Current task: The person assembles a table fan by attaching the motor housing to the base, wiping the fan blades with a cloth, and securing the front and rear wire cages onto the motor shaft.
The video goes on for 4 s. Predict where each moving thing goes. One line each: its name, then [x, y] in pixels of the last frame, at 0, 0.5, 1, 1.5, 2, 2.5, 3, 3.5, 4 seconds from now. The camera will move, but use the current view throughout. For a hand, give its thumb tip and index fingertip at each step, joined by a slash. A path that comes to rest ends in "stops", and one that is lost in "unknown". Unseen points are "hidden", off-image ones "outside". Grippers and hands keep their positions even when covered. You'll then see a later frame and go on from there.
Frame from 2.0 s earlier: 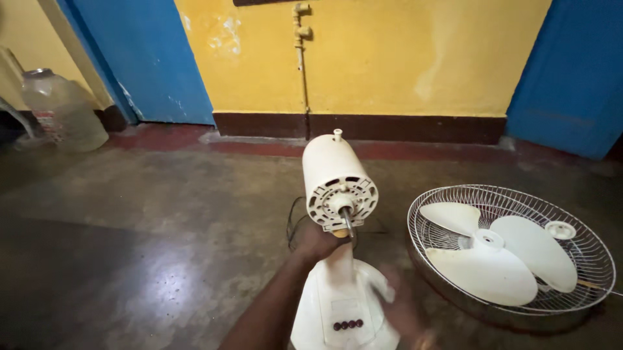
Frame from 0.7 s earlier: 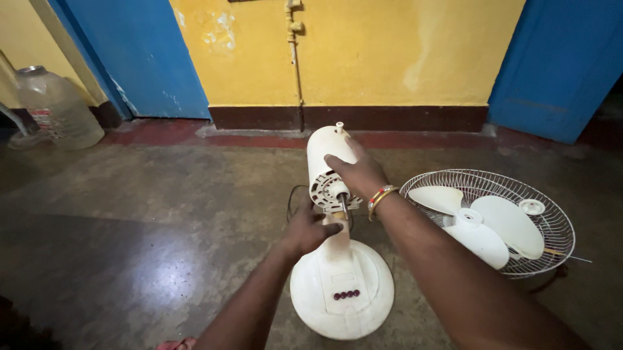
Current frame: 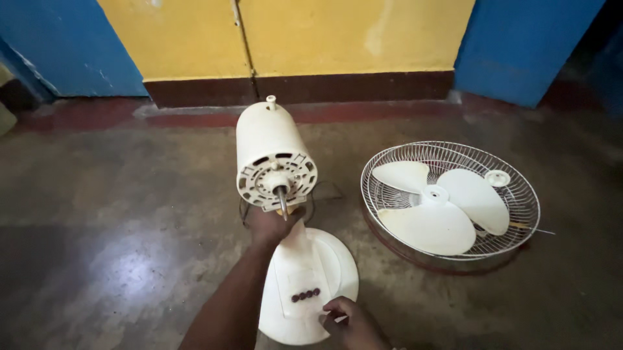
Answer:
white table fan body (motor and stand): [287, 219] [292, 232] [295, 233] [290, 232] [291, 231] stops
white three-blade fan propeller: [435, 195] [435, 195] [435, 188] [361, 165] [321, 182] [313, 179] stops
white wire rear cage with open hub: [449, 198] [449, 198] [449, 198] [449, 198] [449, 198] [429, 191] [416, 229] [424, 221] [424, 217]
white wire front cage with solid center disc: [443, 207] [443, 207] [443, 207] [443, 207] [443, 207] [418, 197] [404, 235] [413, 227] [407, 229]
white star-shaped lock nut: hidden hidden hidden [469, 222] [469, 222] [469, 222] [464, 272] [478, 254] [480, 239]
left hand: [305, 209]/[285, 191] [313, 222]/[295, 200] [311, 222]/[293, 204] [310, 222]/[293, 204] [311, 223]/[290, 205] [310, 224]/[288, 211] [313, 221]/[293, 208] [314, 224]/[292, 214] [313, 222]/[292, 214]
right hand: [326, 322]/[329, 314] [358, 277]/[365, 272] [455, 213]/[465, 222] [397, 197]/[402, 201] [340, 206]/[344, 208] [402, 246]/[396, 227] [397, 307]/[386, 295] [424, 303]/[412, 294] [441, 305]/[446, 295]

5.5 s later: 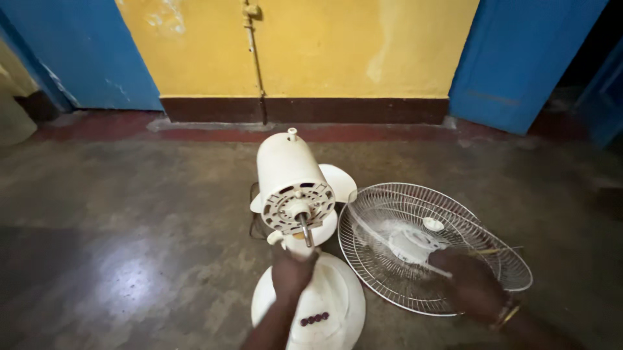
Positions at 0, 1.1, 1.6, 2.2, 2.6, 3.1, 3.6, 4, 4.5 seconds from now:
white table fan body (motor and stand): [302, 241] [292, 229] stops
white wire rear cage with open hub: [419, 240] [365, 222] [342, 230] [270, 243] [277, 226] [274, 229] [277, 227] [273, 230] [283, 218]
white star-shaped lock nut: hidden hidden hidden [390, 249] [390, 257] [389, 258] [395, 264] [316, 272] [301, 252]
left hand: [319, 251]/[286, 241] [313, 230]/[291, 206] [190, 208]/[204, 191] [169, 164]/[180, 132] [188, 144]/[197, 116] [184, 137]/[195, 112] [187, 139]/[197, 115] [184, 146]/[198, 119] [188, 142]/[199, 120]
right hand: [429, 275]/[430, 257] [310, 306]/[319, 295] [428, 255]/[480, 237] [392, 233]/[396, 238] [388, 226]/[393, 239] [380, 219]/[386, 232] [380, 216]/[405, 228] [321, 222]/[305, 237] [301, 187]/[289, 210]

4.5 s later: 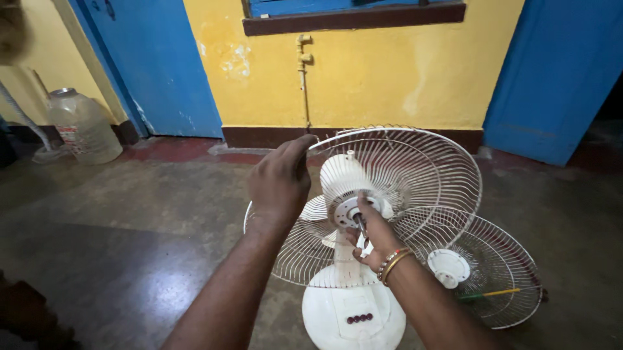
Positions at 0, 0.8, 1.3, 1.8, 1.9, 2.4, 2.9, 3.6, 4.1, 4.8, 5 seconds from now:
white star-shaped lock nut: [364, 247] [363, 241] [367, 240] [372, 244] [373, 248] [380, 250] [375, 253] [369, 252] [369, 251] [379, 252] [392, 287]
left hand: [301, 152]/[311, 137] [335, 185]/[340, 158] [304, 170]/[296, 151] [304, 152]/[311, 155] [313, 160]/[317, 156] unknown
right hand: [363, 196]/[350, 215] [371, 197]/[356, 213] [371, 195]/[357, 211] [373, 198]/[361, 217] [375, 205]/[361, 223] [378, 206]/[367, 225] [373, 205]/[357, 222] [369, 204]/[355, 223] [369, 207]/[357, 224] [381, 208]/[371, 227] [396, 251]/[393, 266]

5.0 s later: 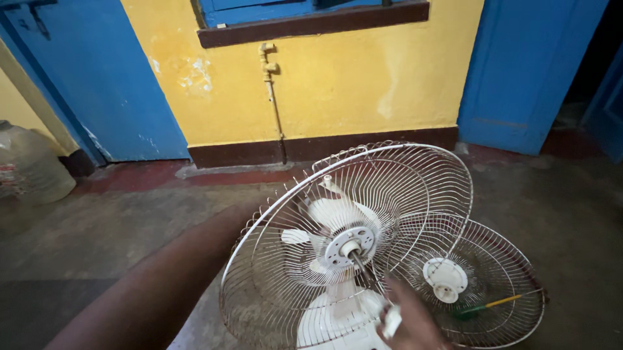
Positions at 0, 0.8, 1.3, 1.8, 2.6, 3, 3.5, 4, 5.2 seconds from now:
white star-shaped lock nut: [390, 320] [384, 291] [361, 252] [355, 250] stops
right hand: [391, 278]/[389, 293] [386, 290]/[383, 278] [375, 261]/[369, 254] [354, 257]/[370, 252] [337, 270]/[366, 252] [339, 264]/[366, 246] [341, 263]/[359, 243] [352, 244]/[365, 255] [344, 258]/[369, 242]

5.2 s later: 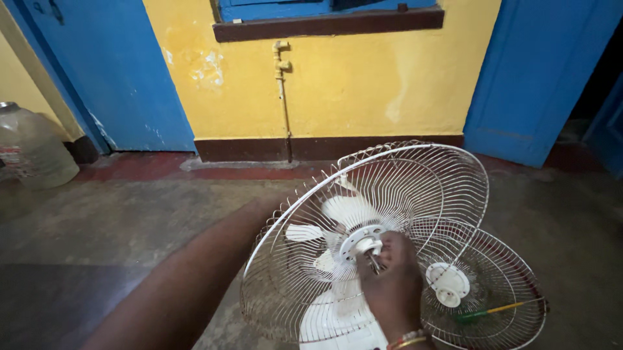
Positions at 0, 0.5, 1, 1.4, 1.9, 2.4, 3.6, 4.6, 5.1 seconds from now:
white wire rear cage with open hub: [363, 244] [363, 244] [363, 244] [356, 239] [357, 231] [357, 234] [360, 235] [357, 241] [362, 237]
white star-shaped lock nut: [369, 248] [367, 247] [363, 246] [359, 242] [361, 233] [361, 237] stops
right hand: [359, 252]/[383, 238] [354, 254]/[373, 261] [368, 237]/[369, 267] [362, 232]/[382, 232] [343, 230]/[367, 240] [345, 248]/[370, 234] [345, 249]/[375, 228] [345, 250]/[369, 240] [350, 237]/[372, 237]

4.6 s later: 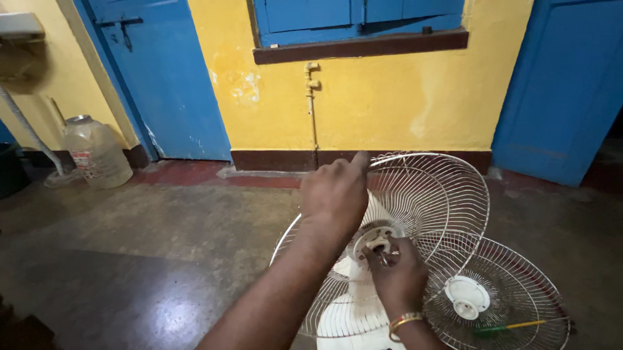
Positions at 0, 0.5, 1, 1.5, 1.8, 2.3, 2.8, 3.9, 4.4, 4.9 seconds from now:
white table fan body (motor and stand): [359, 267] [359, 267] [359, 267] [356, 251] [354, 257] [354, 259] [359, 260] hidden hidden hidden
left hand: [352, 174]/[357, 167] [354, 176]/[359, 165] [327, 197]/[329, 180] [358, 218]/[361, 197] [353, 219]/[356, 199] [350, 220]/[353, 200] [346, 217]/[347, 198] unknown
right hand: [364, 252]/[388, 245] [369, 241]/[391, 243] [369, 247]/[402, 238] [354, 250]/[390, 226] [359, 255]/[394, 226] [382, 238]/[377, 258] [367, 254]/[398, 233] [367, 251]/[393, 235] [374, 250]/[393, 243] [374, 250]/[392, 240]

